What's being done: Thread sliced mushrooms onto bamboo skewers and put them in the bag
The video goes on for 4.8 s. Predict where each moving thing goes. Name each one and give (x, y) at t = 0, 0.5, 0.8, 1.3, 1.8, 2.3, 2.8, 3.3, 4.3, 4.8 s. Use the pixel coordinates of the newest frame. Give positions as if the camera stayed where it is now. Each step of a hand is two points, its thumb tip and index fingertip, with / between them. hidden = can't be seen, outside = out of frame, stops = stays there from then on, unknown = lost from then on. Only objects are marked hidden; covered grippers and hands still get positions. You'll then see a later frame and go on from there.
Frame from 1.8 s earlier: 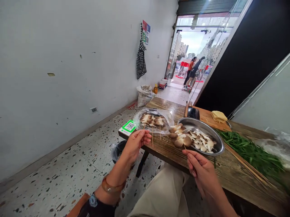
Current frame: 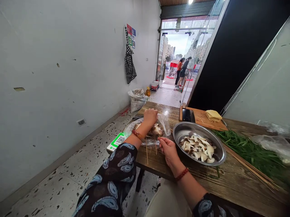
skewer loaded with mushroom slices: (157, 130) (161, 128) (161, 129) (165, 130) stops
bamboo skewer: hidden hidden hidden hidden hidden hidden hidden (265, 149) (238, 171) (238, 172)
left hand: (156, 115)/(157, 115) (159, 115)/(158, 116) (159, 115)/(159, 114) (178, 138)/(177, 132) (217, 181)/(220, 180) (215, 174)/(212, 172) (215, 176)/(212, 174) (213, 178)/(215, 179) (215, 149)/(213, 144) (213, 145)/(212, 140)
right hand: (159, 138)/(158, 140) (162, 140)/(162, 136) (163, 143)/(159, 139) (178, 164)/(173, 159) (243, 167)/(237, 162) (242, 158)/(241, 160) (246, 159)/(242, 159) (266, 166)/(258, 160) (241, 173)/(236, 169) (241, 173)/(235, 169)

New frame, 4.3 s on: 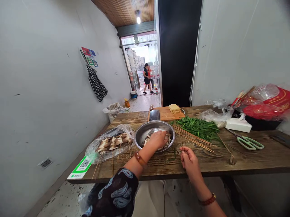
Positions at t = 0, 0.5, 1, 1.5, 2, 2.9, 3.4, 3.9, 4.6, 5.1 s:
bamboo skewer: (180, 151) (180, 151) (176, 158) (159, 166) (154, 178) (157, 178) (155, 174) (160, 173) (164, 168) (176, 161)
mushroom slice: hidden (161, 133) (151, 148) (150, 157) (148, 159) (150, 158) (150, 158) (160, 166) (167, 170) (177, 165)
left hand: (167, 139)/(167, 135) (164, 137)/(164, 133) (151, 147)/(152, 141) (151, 164)/(154, 157) (144, 160)/(145, 161) (147, 163)/(147, 163) (149, 165)/(150, 167) (156, 170)/(156, 169) (158, 162)/(160, 162) (168, 135)/(168, 134)
right hand: (181, 151)/(180, 149) (181, 151)/(180, 149) (178, 158)/(176, 157) (161, 176)/(157, 167) (160, 193)/(154, 183) (165, 196)/(159, 186) (163, 190)/(156, 182) (164, 185)/(159, 180) (169, 181)/(164, 176) (180, 177)/(177, 171)

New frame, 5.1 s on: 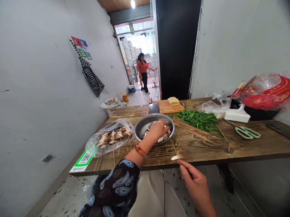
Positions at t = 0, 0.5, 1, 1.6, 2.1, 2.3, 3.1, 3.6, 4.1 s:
bamboo skewer: (176, 152) (180, 152) (168, 156) (159, 162) (154, 164) (156, 165) (158, 163) (159, 164) (159, 169)
mushroom slice: (178, 156) (181, 156) (171, 159) (162, 165) (157, 167) (159, 167) (163, 168) (164, 168) (160, 168)
mushroom slice: hidden (165, 126) (159, 139) (148, 148) (143, 149) (146, 150) (150, 152) (151, 153) (153, 159)
left hand: (168, 128)/(168, 126) (164, 124)/(167, 124) (161, 134)/(162, 134) (149, 151)/(150, 148) (145, 152)/(144, 149) (143, 151)/(145, 143) (148, 154)/(147, 149) (149, 156)/(149, 154) (150, 163)/(151, 162)
right hand: (181, 166)/(177, 161) (184, 166)/(180, 162) (175, 171)/(169, 165) (166, 177)/(161, 172) (161, 179)/(156, 175) (163, 178)/(158, 173) (166, 179)/(161, 176) (167, 180)/(162, 177) (164, 178)/(159, 175)

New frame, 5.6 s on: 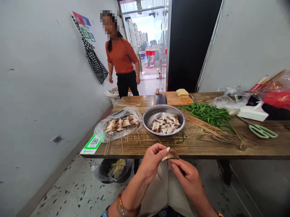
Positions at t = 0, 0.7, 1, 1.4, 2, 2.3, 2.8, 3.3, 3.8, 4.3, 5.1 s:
bamboo skewer: (166, 152) (189, 131) (189, 128) (189, 129) (188, 129) (186, 134) (170, 150) (164, 154) (168, 153) (174, 150) (175, 149)
mushroom slice: (173, 156) (191, 132) (190, 132) (189, 132) (190, 133) (188, 139) (174, 156) (168, 160) (171, 159) (178, 158) (179, 156)
mushroom slice: (169, 152) (191, 128) (189, 128) (189, 129) (188, 129) (186, 134) (170, 152) (164, 156) (168, 155) (175, 154) (176, 152)
mushroom slice: hidden hidden hidden hidden (172, 111) (168, 118) (162, 132) (155, 138) (163, 142) (174, 146) (177, 146)
left hand: (170, 151)/(168, 151) (169, 118)/(169, 118) (172, 118)/(176, 117) (174, 118)/(176, 119) (171, 111)/(169, 109) (170, 118)/(166, 118) (161, 135)/(158, 134) (153, 142)/(151, 141) (161, 147)/(159, 146) (169, 146)/(172, 145) (177, 145)/(176, 150)
right hand: (173, 165)/(167, 163) (194, 136)/(189, 135) (192, 136)/(188, 135) (192, 137)/(187, 136) (192, 137)/(187, 136) (190, 145)/(185, 143) (176, 164)/(171, 161) (169, 169)/(167, 167) (173, 168)/(170, 167) (180, 166)/(176, 162) (182, 164)/(176, 159)

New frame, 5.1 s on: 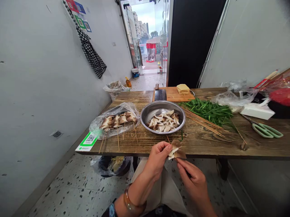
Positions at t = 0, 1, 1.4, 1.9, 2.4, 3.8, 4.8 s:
bamboo skewer: (172, 149) (183, 143) (184, 144) (174, 148) (168, 154) (164, 154) (166, 157)
mushroom slice: (177, 156) (184, 149) (185, 150) (178, 156) (171, 160) (169, 162) (170, 163)
mushroom slice: (173, 153) (183, 145) (184, 146) (175, 152) (169, 155) (166, 158) (166, 159)
mushroom slice: (175, 146) (183, 140) (183, 140) (175, 145) (169, 148) (165, 151) (167, 151)
mushroom slice: hidden hidden (160, 115) (165, 128) (158, 146) (155, 140) (158, 145)
left hand: (174, 146)/(173, 150) (162, 115)/(162, 115) (163, 111)/(162, 114) (165, 132)/(161, 126) (162, 147)/(162, 143) (155, 142)/(155, 141) (158, 149)/(158, 149)
right hand: (179, 165)/(173, 160) (188, 159)/(184, 154) (188, 160)/(184, 155) (183, 167)/(177, 161) (176, 171)/(170, 165) (174, 174)/(168, 168) (174, 174)/(168, 169)

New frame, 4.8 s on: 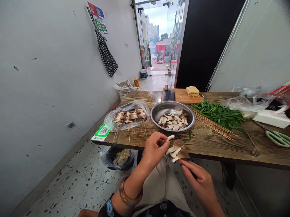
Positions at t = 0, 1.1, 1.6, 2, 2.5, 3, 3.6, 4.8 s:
bamboo skewer: (175, 151) (174, 152) (184, 144) (195, 135) (198, 126) (199, 127) (185, 141) (174, 145)
mushroom slice: (179, 157) (178, 156) (187, 151) (197, 140) (200, 130) (201, 131) (187, 146) (178, 152)
mushroom slice: (175, 153) (174, 153) (185, 147) (196, 136) (200, 127) (201, 128) (185, 142) (175, 148)
mushroom slice: (176, 146) (177, 147) (188, 141) (200, 131) (201, 123) (203, 123) (188, 135) (177, 140)
mushroom slice: (169, 139) (171, 147) (179, 142) (191, 131) (194, 122) (195, 123) (179, 137) (169, 144)
mushroom slice: hidden hidden hidden hidden hidden (179, 113) (181, 124) (161, 131)
left hand: (168, 142)/(168, 143) (176, 144)/(175, 147) (172, 131)/(172, 131) (173, 114)/(174, 115) (178, 115)/(177, 118) (182, 114)/(180, 113) (181, 123)/(180, 123) (162, 133)/(161, 130)
right hand: (183, 167)/(177, 162) (181, 166)/(176, 161) (190, 160)/(185, 155) (199, 148)/(194, 143) (203, 137)/(196, 134) (203, 138)/(197, 134) (192, 155)/(186, 150) (182, 160)/(176, 157)

